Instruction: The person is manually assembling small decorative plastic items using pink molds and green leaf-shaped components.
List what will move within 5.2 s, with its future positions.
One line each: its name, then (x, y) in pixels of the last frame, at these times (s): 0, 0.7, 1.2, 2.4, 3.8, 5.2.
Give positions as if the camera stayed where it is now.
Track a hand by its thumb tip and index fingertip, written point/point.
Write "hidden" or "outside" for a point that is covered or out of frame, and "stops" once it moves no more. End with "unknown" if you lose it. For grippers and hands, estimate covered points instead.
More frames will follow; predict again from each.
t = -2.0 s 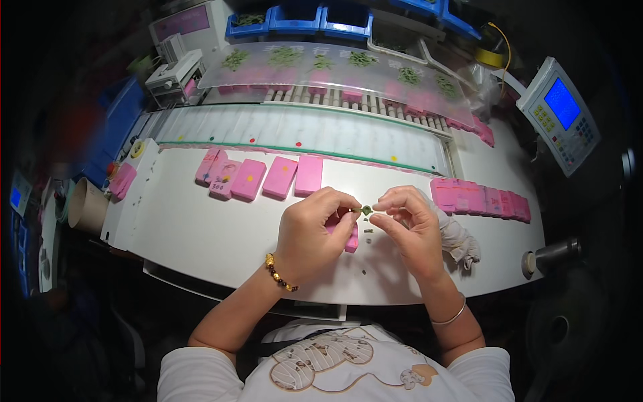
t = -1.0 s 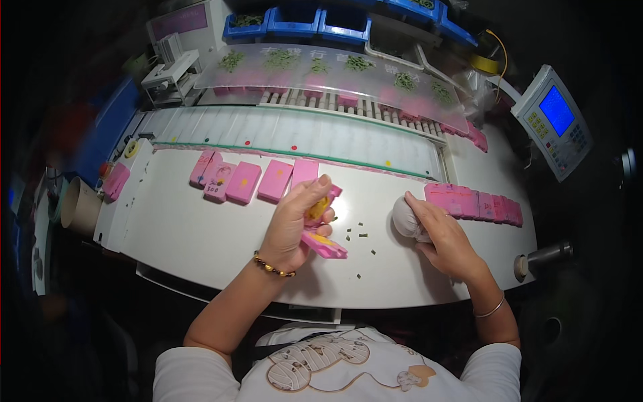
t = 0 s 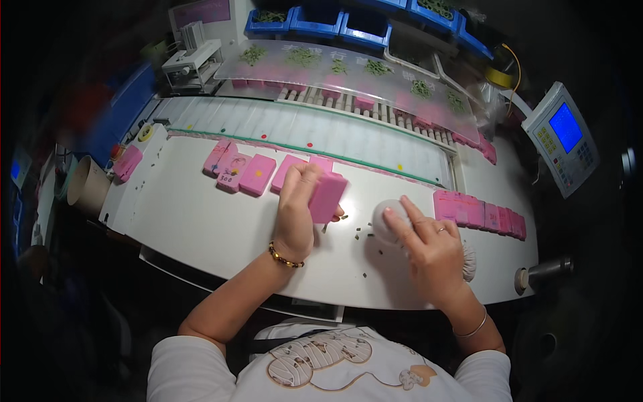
pink rubber mold: (328, 197) (356, 199) (300, 136) (154, 102) stops
pink rubber mold: (321, 164) (321, 164) (321, 164) (355, 209) (343, 227) (354, 241)
white cloth powder pouch: (414, 233) (440, 232) stops
green wax ring: hidden hidden hidden (349, 213) (347, 208) (375, 211)
left hand: (316, 165)/(324, 172) (337, 197)/(338, 181) (303, 153)/(294, 141) (355, 243)/(371, 182) (350, 174)/(343, 201) (368, 221)/(366, 215)
right hand: (408, 244)/(390, 217) (363, 218)/(370, 199) (330, 184)/(346, 135) (359, 228)/(365, 196) (361, 212)/(372, 201) (383, 216)/(386, 212)

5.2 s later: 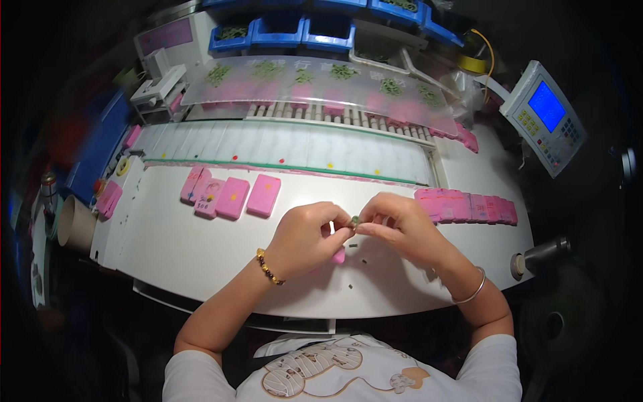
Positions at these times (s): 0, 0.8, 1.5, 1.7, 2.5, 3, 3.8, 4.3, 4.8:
pink rubber mold: (133, 136) (133, 136) (133, 136) (133, 136) (133, 136) (133, 136) (133, 134) (133, 133) (159, 133)
pink rubber mold: (339, 253) (295, 212) (316, 260) (321, 233) (329, 229) (269, 159) (171, 135) stops
pink rubber mold with yellow dot: (263, 195) (263, 195) (263, 195) (263, 195) (263, 195) (263, 195) (277, 221) (307, 236) (306, 238)
white cloth powder pouch: (427, 256) (427, 256) (372, 227) (359, 235) (419, 228) stops
left hand: (349, 233)/(347, 227) (299, 176)/(302, 187) (310, 192)/(326, 187) (311, 181)/(319, 167) (338, 215)/(332, 202) (279, 169)/(268, 151) (136, 121)/(132, 124) (131, 139)/(123, 143) (200, 145)/(188, 135)
right hand: (363, 227)/(366, 222) (408, 251)/(401, 200) (377, 243)/(348, 217) (366, 255)/(337, 226) (349, 225)/(355, 208) (309, 203)/(314, 178) (299, 245)/(287, 203) (331, 264)/(318, 224) (331, 262)/(321, 221)

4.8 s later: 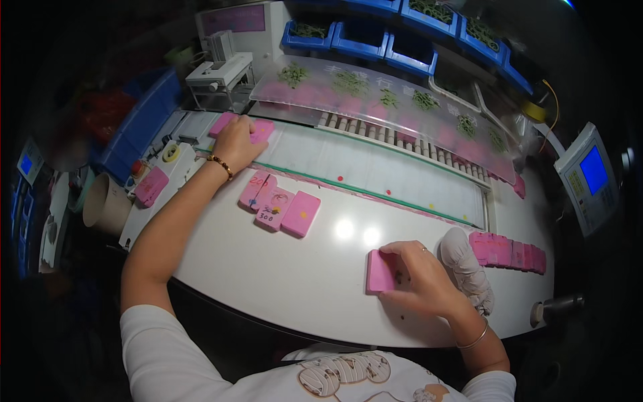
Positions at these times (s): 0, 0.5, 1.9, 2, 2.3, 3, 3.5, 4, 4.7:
pink rubber mold: (221, 125) (279, 117) (279, 117) (279, 117) hidden hidden hidden hidden hidden
pink rubber mold with yellow dot: (380, 272) (421, 260) (446, 305) (444, 307) (414, 311) (402, 325) (417, 314) (392, 308) (384, 263)
green wax ring: hidden hidden (425, 283) (425, 285) (397, 279) (428, 270) (413, 260) (431, 264) hidden
left hand: (262, 143)/(249, 131) (373, 212)/(381, 204) (427, 305)/(418, 273) (424, 294)/(418, 273) (405, 249)/(410, 260) (393, 246)/(407, 268) (415, 271)/(416, 269) (406, 273)/(405, 265) (373, 205)/(377, 220)
right hand: (390, 292)/(390, 253) (402, 277)/(430, 251) (438, 277)/(435, 251) (436, 280)/(431, 254) (391, 303)/(423, 258) (434, 291)/(438, 289) (420, 282)/(425, 275) (443, 246)/(443, 244) (453, 290)/(461, 239)

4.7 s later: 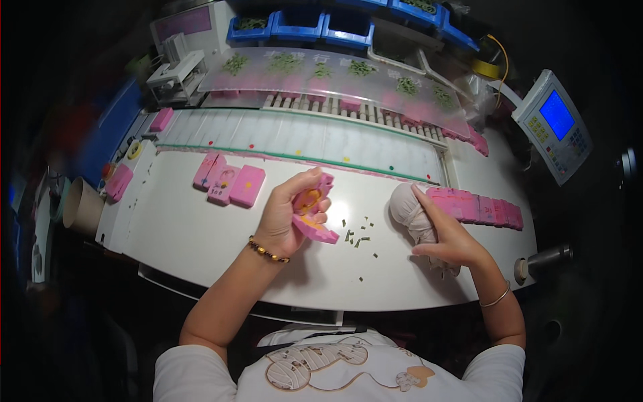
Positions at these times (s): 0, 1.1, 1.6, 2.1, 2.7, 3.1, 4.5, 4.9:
pink rubber mold with yellow dot: (313, 209) (299, 187) (352, 212) (303, 155) (222, 112) (221, 119) stops
pink rubber mold with yellow dot: (247, 186) (247, 186) (247, 186) (247, 186) (247, 186) (295, 215) (332, 237) (319, 215)
white cloth powder pouch: (420, 225) (421, 231) (440, 227) stops
green wax ring: hidden hidden hidden hidden hidden hidden (333, 222) (347, 217)
left hand: (309, 165)/(316, 179) (282, 157)/(302, 164) (345, 212)/(339, 194) (296, 177)/(293, 156) (246, 133)/(226, 130) (305, 235)/(298, 192) (324, 181)/(337, 201) (298, 160)/(318, 187)
right hand: (414, 248)/(413, 194) (427, 241)/(403, 216) (362, 227)/(367, 201) (374, 223)/(373, 197) (361, 264)/(357, 250) (348, 252)/(350, 224) (349, 227)/(354, 203) (360, 228)/(368, 219)

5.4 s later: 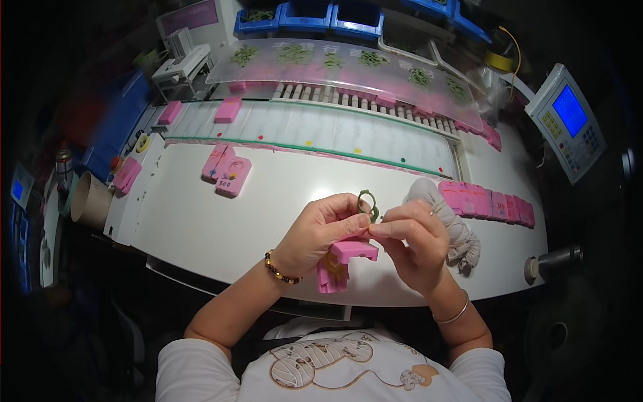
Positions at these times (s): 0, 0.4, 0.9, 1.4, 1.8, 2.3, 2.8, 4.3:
pink rubber mold with yellow dot: (342, 263) (354, 229) (336, 228) (323, 209) (363, 214) (350, 215) (340, 230) (382, 252)
white cloth powder pouch: (449, 223) (449, 223) (449, 223) (449, 223) (449, 223) (436, 217) (398, 215) (445, 223)
green wax ring: (368, 206) (371, 201) (429, 141) hidden hidden hidden hidden hidden
left hand: (364, 215)/(370, 219) (360, 208)/(362, 202) (345, 188)/(350, 191) (309, 159)/(337, 171) (339, 164)/(381, 182) (338, 161)/(373, 181) (334, 166)/(361, 202) (361, 262)/(370, 232)
right hand: (374, 238)/(376, 228) (382, 213)/(387, 198) (439, 140)/(439, 143) (395, 225)/(391, 195) (374, 245)/(361, 217) (442, 231)/(436, 190) (402, 235)/(372, 210) (385, 261)/(387, 234)

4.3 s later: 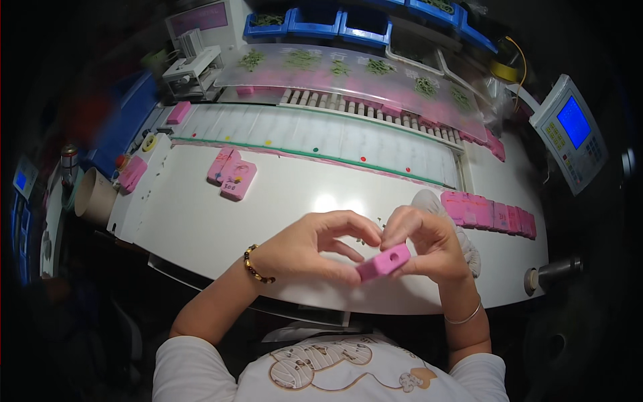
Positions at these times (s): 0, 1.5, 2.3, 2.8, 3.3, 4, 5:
pink rubber mold with yellow dot: (383, 262) (278, 116) stops
pink mold marked 300: (238, 180) (369, 244) (350, 232) (349, 241) (346, 224) (352, 268) (357, 266)
green wax ring: hidden hidden (345, 212) (348, 222) (379, 210) (376, 216) (378, 223)
left hand: (362, 270)/(373, 240) (367, 267)/(378, 210) (339, 176)/(356, 194) (348, 186)/(356, 204) (329, 171)/(344, 193) (376, 231)/(378, 232) (375, 240)/(377, 238)
right hand: (386, 270)/(390, 243) (355, 268)/(369, 223) (345, 279)/(352, 253) (361, 232)/(368, 205) (388, 220)/(402, 207) (388, 245)/(394, 240) (388, 240)/(391, 226)

